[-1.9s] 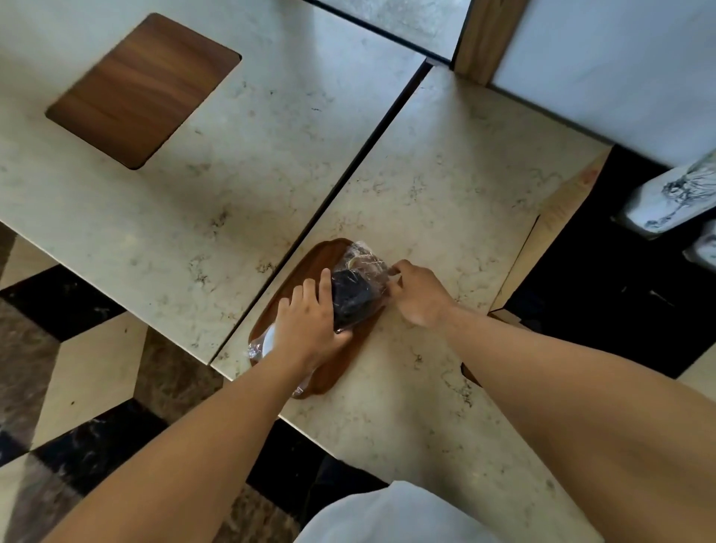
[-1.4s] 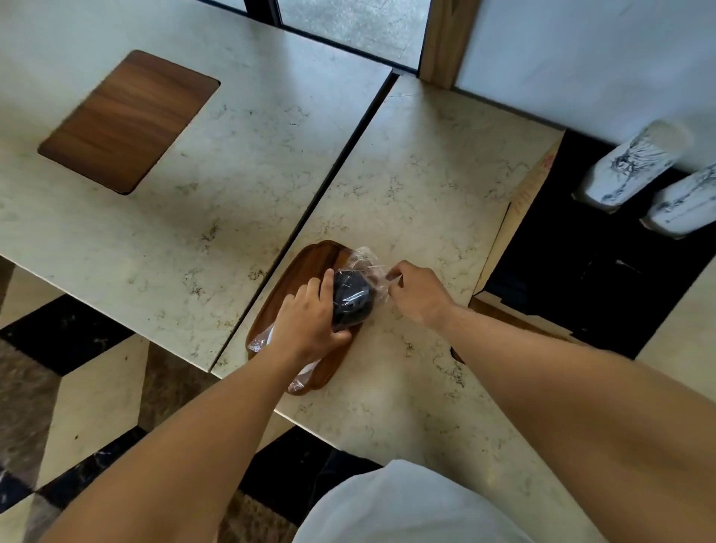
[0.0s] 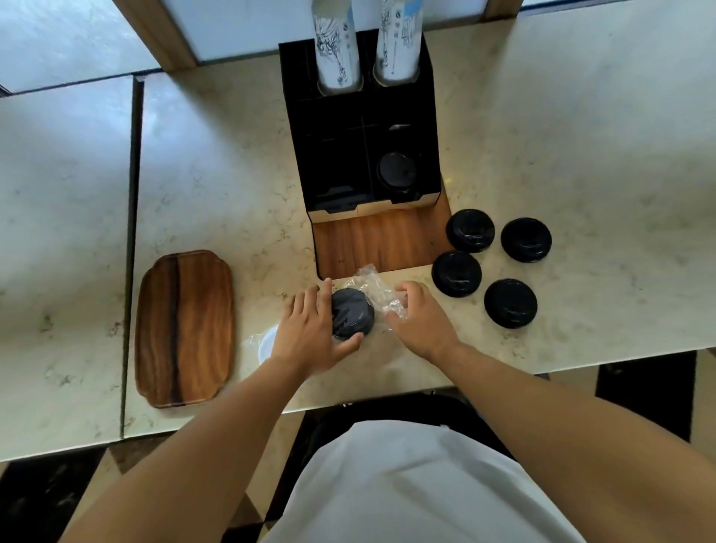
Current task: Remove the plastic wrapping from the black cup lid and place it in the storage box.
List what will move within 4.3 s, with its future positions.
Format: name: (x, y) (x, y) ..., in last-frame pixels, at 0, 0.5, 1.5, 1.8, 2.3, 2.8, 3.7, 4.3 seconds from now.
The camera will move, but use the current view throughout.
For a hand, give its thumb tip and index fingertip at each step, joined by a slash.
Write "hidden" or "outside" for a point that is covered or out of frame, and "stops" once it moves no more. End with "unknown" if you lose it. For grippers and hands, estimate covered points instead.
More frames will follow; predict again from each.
left hand: (360, 334)/(324, 282) (372, 323)/(346, 288) stops
right hand: (388, 313)/(397, 291) (378, 306)/(383, 293) (397, 309)/(399, 306) (386, 325)/(395, 311) (400, 332)/(404, 319) (401, 329)/(400, 323) (402, 322)/(399, 321) (411, 311)/(410, 314)

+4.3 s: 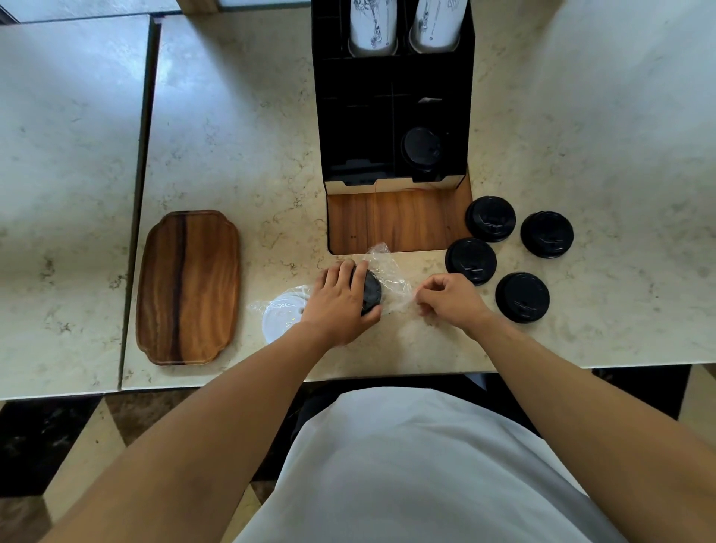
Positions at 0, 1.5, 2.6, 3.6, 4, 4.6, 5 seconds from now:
clear plastic bag: (385, 279) (387, 275) (351, 291) (344, 291) (341, 293) (348, 289) (350, 276)
black cup lid: (361, 291) (360, 290) (355, 291) (362, 282) (361, 283) (386, 274) (398, 253)
left hand: (379, 306)/(360, 263) (379, 306)/(361, 264) (365, 318)/(331, 268) (363, 310)/(332, 273) (363, 307)/(332, 276) (357, 304)/(331, 275) (350, 294)/(326, 271)
right hand: (420, 295)/(419, 298) (421, 265)/(412, 258) (375, 280)/(378, 279) (369, 274)/(375, 263) (373, 290)/(375, 265) (399, 266)/(399, 254) (413, 245)/(415, 233)

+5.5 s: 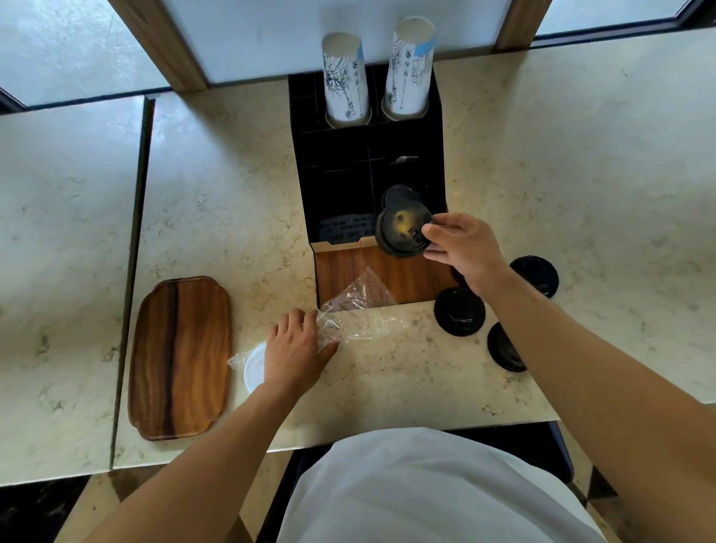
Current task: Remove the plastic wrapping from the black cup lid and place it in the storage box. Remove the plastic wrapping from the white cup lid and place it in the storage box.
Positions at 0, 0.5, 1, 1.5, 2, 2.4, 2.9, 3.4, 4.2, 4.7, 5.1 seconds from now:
clear plastic bag: (341, 318) (338, 307) (337, 302) (336, 301) (336, 301) (336, 301) (337, 301) (330, 316) (319, 322) (333, 322) (332, 319)
black cup lid: (403, 228) (403, 188) stops
white cup lid: (261, 368) (261, 368) (261, 368) (261, 368) (261, 368) (261, 368) (261, 368) (269, 348) (297, 356) (304, 357) (310, 346)
left hand: (334, 343)/(311, 318) (332, 331)/(311, 310) (332, 325)/(310, 307) (332, 321)/(309, 309) (332, 321)/(309, 311) (333, 321)/(309, 311) (335, 323)/(311, 306) (339, 339)/(310, 298) (307, 380)/(272, 325) (308, 375)/(273, 322) (314, 369)/(279, 318)
right hand: (424, 230)/(429, 222) (422, 181)/(420, 184) (425, 183)/(422, 186) (394, 180)/(419, 174) (385, 193)/(416, 180) (384, 194)/(422, 176) (418, 215)/(423, 205) (379, 297)/(367, 294) (340, 324)/(310, 320) (325, 320)/(319, 325) (322, 327)/(315, 330)

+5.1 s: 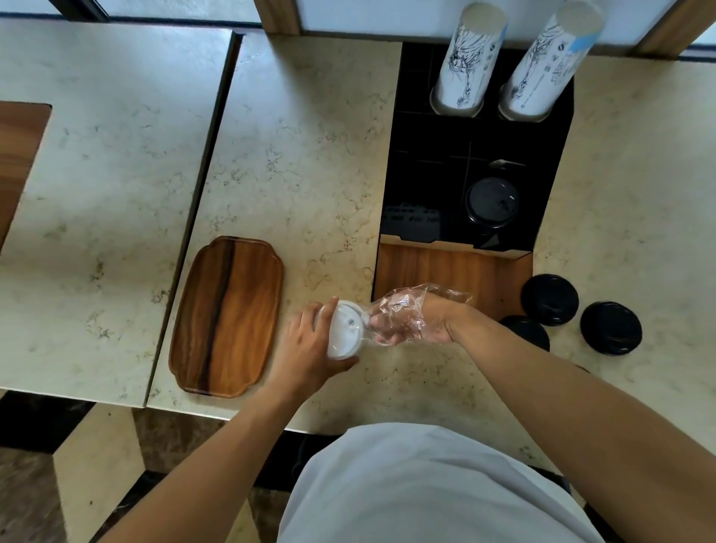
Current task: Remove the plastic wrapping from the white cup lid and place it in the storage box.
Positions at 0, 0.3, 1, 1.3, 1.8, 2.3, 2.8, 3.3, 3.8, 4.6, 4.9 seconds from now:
clear plastic bag: (386, 319) (386, 323) (387, 322) (389, 321) (395, 320) (395, 324) (392, 319) (391, 323) (399, 324) (391, 333) (394, 334)
white cup lid: (343, 329) (346, 331) (349, 334) (348, 336) (351, 334) (352, 333) (345, 328) (348, 330) (358, 331) (363, 346) (368, 347)
left hand: (355, 363)/(331, 304) (360, 362)/(333, 304) (360, 371)/(331, 304) (359, 372)/(330, 306) (360, 370)/(330, 305) (359, 369)/(330, 314) (355, 363)/(325, 313) (356, 363)/(328, 307) (341, 356)/(318, 315) (333, 375)/(303, 331) (336, 375)/(304, 334)
right hand: (377, 326)/(367, 327) (370, 326)/(365, 329) (377, 331)/(376, 336) (376, 325)/(374, 333) (400, 320)/(396, 320) (382, 337)/(373, 328) (361, 325)/(359, 325) (355, 333)/(357, 332) (376, 333)/(377, 331) (381, 348)/(390, 348) (382, 346)/(384, 343)

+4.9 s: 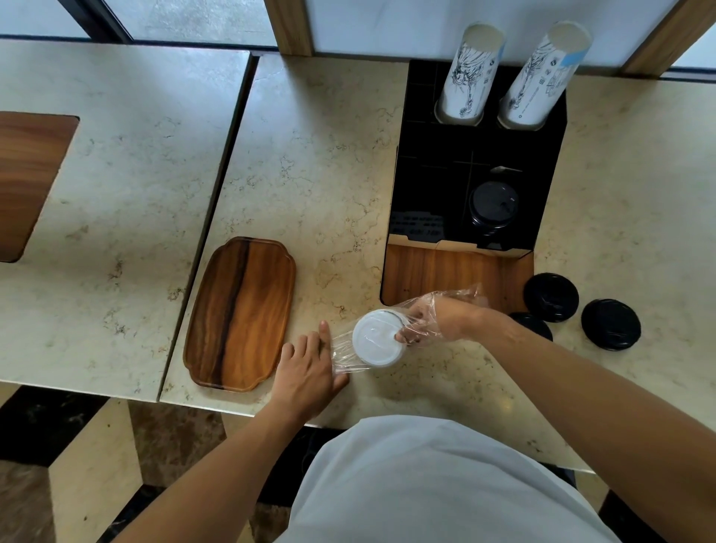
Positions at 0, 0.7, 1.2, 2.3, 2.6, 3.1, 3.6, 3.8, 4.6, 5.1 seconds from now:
clear plastic bag: (403, 328) (402, 322) (379, 334) (356, 341) (357, 340) (347, 332) (332, 312) (317, 309) (306, 303) (306, 303)
white cup lid: (379, 338) (378, 339) (419, 333) (403, 336) (422, 327) (419, 315) (425, 309) (419, 316) (407, 304) (422, 268)
left hand: (346, 369)/(315, 331) (334, 361)/(334, 334) (340, 362)/(335, 330) (345, 380)/(344, 362) (336, 384)/(333, 369) (341, 368)/(364, 346) (340, 349)/(335, 327) (334, 341)/(318, 322) (374, 293)/(381, 297) (399, 270)/(396, 254)
right hand: (393, 338)/(394, 335) (397, 341)/(399, 338) (436, 336)/(437, 333) (419, 334)/(420, 329) (438, 325)/(441, 324) (437, 311)/(441, 317) (438, 316)/(438, 316) (429, 324)/(432, 324) (418, 312)/(426, 309) (435, 272)/(443, 271)

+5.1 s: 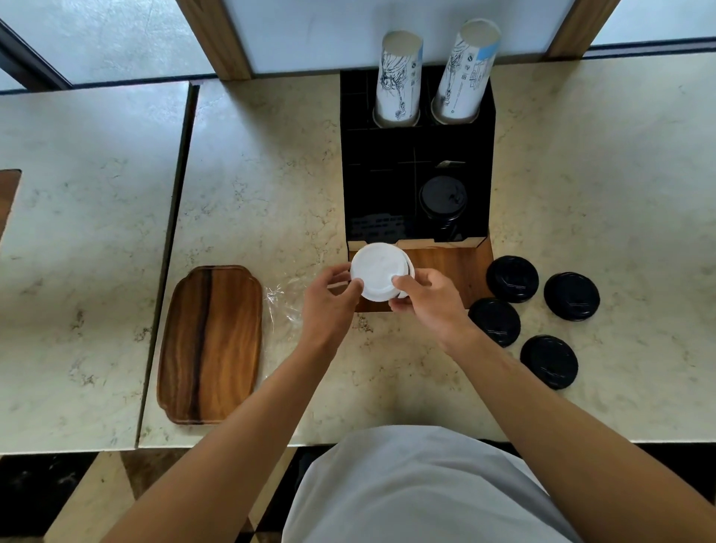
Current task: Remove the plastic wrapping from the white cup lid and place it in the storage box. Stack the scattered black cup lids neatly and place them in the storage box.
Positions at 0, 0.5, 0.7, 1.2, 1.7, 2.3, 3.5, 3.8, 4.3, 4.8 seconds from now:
white cup lid: (380, 271) (380, 215) stops
black cup lid: (494, 322) (494, 322) (494, 322) (494, 322) (494, 322) (494, 322) (494, 322) (490, 320) (466, 323) (454, 346)
left hand: (358, 276)/(353, 261) (356, 219)/(366, 205) (362, 220)/(367, 208) (372, 226)/(369, 194) (384, 222)/(361, 205) (379, 216)/(359, 193) (424, 312)/(423, 299) (441, 318)/(441, 311) (449, 327)/(461, 328) (443, 347)/(450, 342)
right hand: (393, 273)/(403, 270) (392, 222)/(405, 218) (391, 218)/(411, 217) (394, 224)/(402, 220) (390, 231)/(386, 230) (390, 224)/(389, 213) (497, 321)/(508, 301) (481, 342)/(511, 300) (458, 343)/(489, 303) (466, 367)/(494, 323)

